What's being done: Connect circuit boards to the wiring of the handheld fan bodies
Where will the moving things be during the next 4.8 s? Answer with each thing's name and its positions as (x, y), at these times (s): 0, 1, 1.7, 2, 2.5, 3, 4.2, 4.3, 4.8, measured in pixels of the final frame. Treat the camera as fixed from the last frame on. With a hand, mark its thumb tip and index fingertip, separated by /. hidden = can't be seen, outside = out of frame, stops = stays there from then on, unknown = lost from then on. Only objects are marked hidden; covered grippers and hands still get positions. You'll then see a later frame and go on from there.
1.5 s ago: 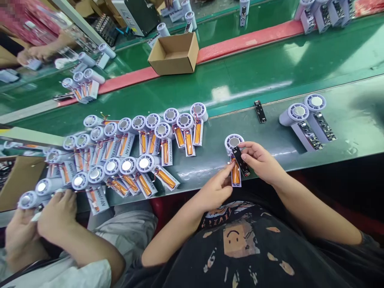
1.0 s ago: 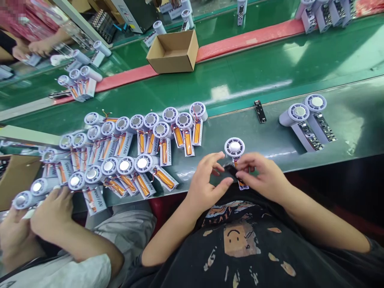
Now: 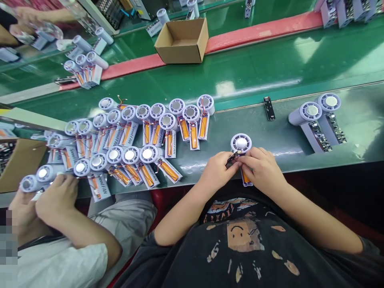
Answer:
lavender handheld fan body: (242, 152) (240, 158) (240, 158) (240, 158) (236, 156) (234, 155) (230, 154) (232, 154) (228, 157)
black circuit board: (232, 159) (224, 158) (224, 158) (224, 158) (219, 157) (219, 159) (217, 162) (219, 162) (220, 169)
left hand: (239, 163)/(237, 162) (233, 160)/(230, 166) (232, 160)/(230, 166) (233, 159)/(230, 167) (232, 155)/(227, 162) (229, 162)/(225, 162) (225, 162)/(224, 161) (224, 164)/(224, 157) (217, 172)/(223, 161)
right hand: (240, 162)/(237, 161) (250, 162)/(248, 156) (261, 154)/(250, 152) (257, 162)/(248, 158) (233, 163)/(231, 161) (230, 160)/(231, 163) (230, 160)/(228, 162) (231, 160)/(230, 163) (229, 162)/(233, 170)

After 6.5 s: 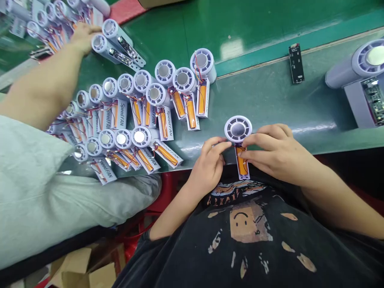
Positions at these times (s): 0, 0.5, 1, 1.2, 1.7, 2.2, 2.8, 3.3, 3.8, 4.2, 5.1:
black circuit board: hidden (226, 154) (227, 154) (226, 154) (228, 154) (229, 156) (229, 153) (230, 154) (227, 157) (230, 156) (226, 162)
left hand: (218, 157)/(231, 145) (231, 161)/(234, 159) (229, 157)/(228, 152) (228, 157)/(228, 146) (229, 157)/(232, 147) (230, 159)/(236, 148) (228, 157)/(233, 146) (238, 164)/(236, 165) (232, 159)/(233, 148) (233, 158)/(238, 148) (233, 183)/(236, 146)
right hand: (250, 157)/(241, 159) (236, 157)/(238, 162) (237, 153)/(234, 154) (239, 148)/(238, 150) (238, 145)/(239, 151) (236, 144)/(239, 151) (254, 161)/(249, 160) (240, 160)/(237, 164) (243, 153)/(242, 156) (242, 150)/(243, 156) (248, 167)/(258, 162)

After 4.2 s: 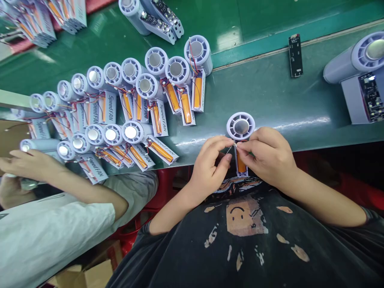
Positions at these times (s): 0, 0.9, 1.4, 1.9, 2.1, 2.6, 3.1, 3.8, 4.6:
lavender handheld fan body: (241, 138) (241, 139) (250, 140) (238, 143) (236, 138) (237, 135) stops
black circuit board: (227, 152) (223, 158) (245, 169) (242, 171) (243, 163) (243, 154) (249, 151) (247, 147) (246, 143)
left hand: (230, 154)/(235, 144) (230, 179)/(234, 142) (231, 171)/(244, 152) (230, 163)/(233, 142) (220, 154)/(230, 138) (230, 154)/(237, 139) (230, 142)/(234, 141) (232, 141)/(234, 143) (229, 133)/(251, 113)
right hand: (240, 146)/(241, 152) (246, 163)/(255, 158) (243, 169)/(247, 171) (238, 172)/(246, 173) (240, 160)/(241, 163) (239, 161)/(241, 164) (248, 153)/(244, 152) (247, 150)/(251, 156) (249, 145)/(245, 141)

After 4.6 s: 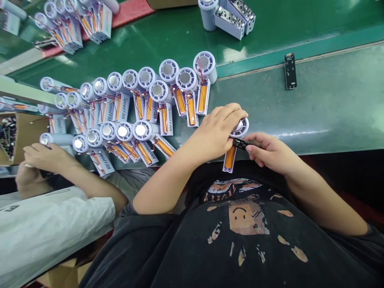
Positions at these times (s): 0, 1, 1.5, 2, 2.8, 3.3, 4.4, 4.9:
black circuit board: (244, 146) (253, 147) stops
left hand: (228, 135)/(248, 118) (234, 143)/(233, 122) (241, 145)/(245, 141) stops
right hand: (246, 147)/(243, 144) (250, 148)/(246, 140) (257, 155)/(251, 147) (256, 159)/(255, 147) (255, 157)/(248, 148) (257, 158)/(255, 151) (255, 160)/(251, 149) (253, 158)/(248, 147)

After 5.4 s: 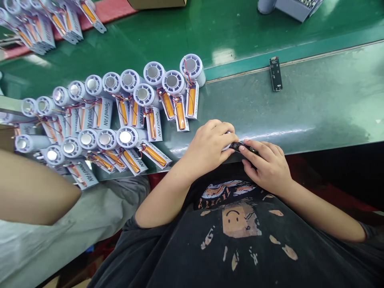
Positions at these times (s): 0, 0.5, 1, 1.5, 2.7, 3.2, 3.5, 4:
lavender handheld fan body: (229, 145) (229, 145) (226, 142) (346, 91) (353, 78) stops
black circuit board: (244, 149) (246, 151) (243, 147) (367, 101) (379, 94) stops
lavender handheld fan body: (191, 79) (191, 79) (191, 79) (191, 79) (232, 111) (225, 120) (224, 126) (220, 126)
black circuit board: (275, 74) (275, 74) (275, 74) (275, 74) (275, 74) (286, 62) (247, 146) (195, 152)
left hand: (233, 147)/(237, 144) (233, 148)/(237, 143) (234, 149)/(245, 132) (220, 152)/(226, 135) (229, 131)/(239, 108) (223, 119)/(225, 121) (217, 131)/(220, 124) (210, 154)/(207, 154)
right hand: (246, 159)/(239, 148) (252, 160)/(246, 151) (257, 156)/(245, 149) (369, 115)/(382, 96) (287, 97)/(284, 91) (284, 79)/(285, 87) (257, 147)/(252, 154) (231, 141)/(228, 136)

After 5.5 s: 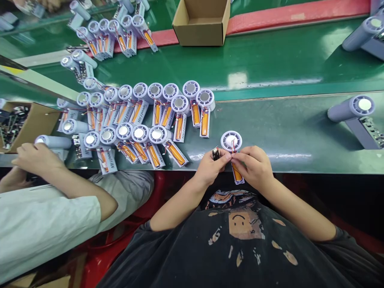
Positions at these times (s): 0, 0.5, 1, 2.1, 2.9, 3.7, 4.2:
black circuit board: (216, 154) (216, 158) (220, 161) (218, 162) (221, 163) hidden hidden
left hand: (234, 153)/(228, 159) (228, 160)/(224, 160) (230, 158)/(228, 162) (217, 166)/(223, 159) (219, 168)/(227, 160) (225, 171)/(235, 166) (231, 173)/(237, 171)
right hand: (234, 159)/(230, 158) (230, 158)/(228, 159) (231, 156)/(227, 157) (227, 160)/(229, 168) (232, 163)/(234, 155) (233, 157)/(228, 157) (235, 154)/(228, 156)

